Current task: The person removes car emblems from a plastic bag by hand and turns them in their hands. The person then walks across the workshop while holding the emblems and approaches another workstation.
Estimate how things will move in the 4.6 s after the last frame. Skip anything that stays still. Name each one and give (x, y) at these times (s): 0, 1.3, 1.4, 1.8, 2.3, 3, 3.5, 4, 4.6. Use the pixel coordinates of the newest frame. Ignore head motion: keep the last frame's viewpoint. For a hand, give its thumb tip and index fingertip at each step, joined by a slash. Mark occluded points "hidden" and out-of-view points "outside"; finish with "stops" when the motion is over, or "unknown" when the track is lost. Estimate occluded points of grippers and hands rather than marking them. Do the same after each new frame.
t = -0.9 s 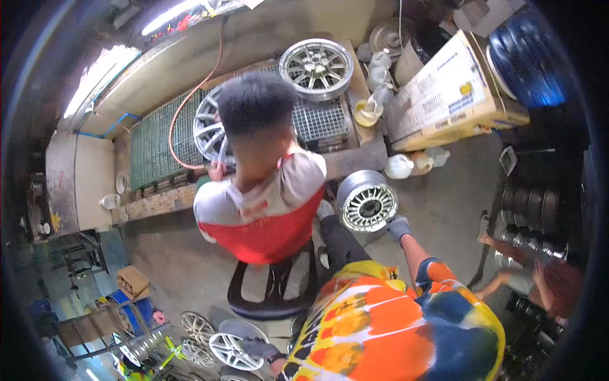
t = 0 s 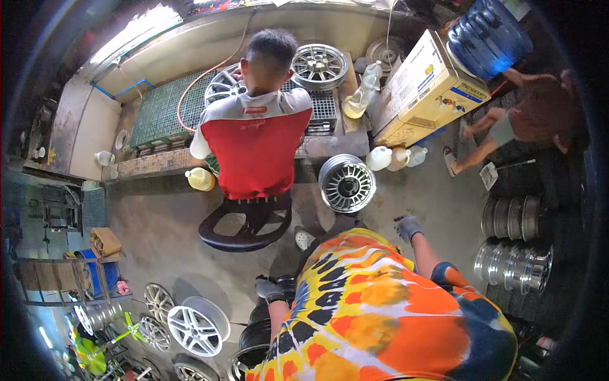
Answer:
plastic bag of car emblems: hidden hidden hidden hidden hidden outside (357, 0) (353, 4) (364, 30)
left hand: (265, 275)/(261, 277) (359, 277)/(360, 277) (367, 288)/(368, 288) (376, 290)/(377, 291) (390, 250)/(394, 251) (384, 240)/(388, 239) (395, 238)/(398, 237) (401, 235)/(403, 234) (403, 269)/(406, 270)
right hand: (396, 220)/(391, 218) (449, 194)/(443, 192) (447, 179)/(442, 177) (423, 101)/(415, 101) (354, 33)/(354, 33) outside/(358, 2) outside (355, 7)/(358, 7) (369, 37)/(370, 37)

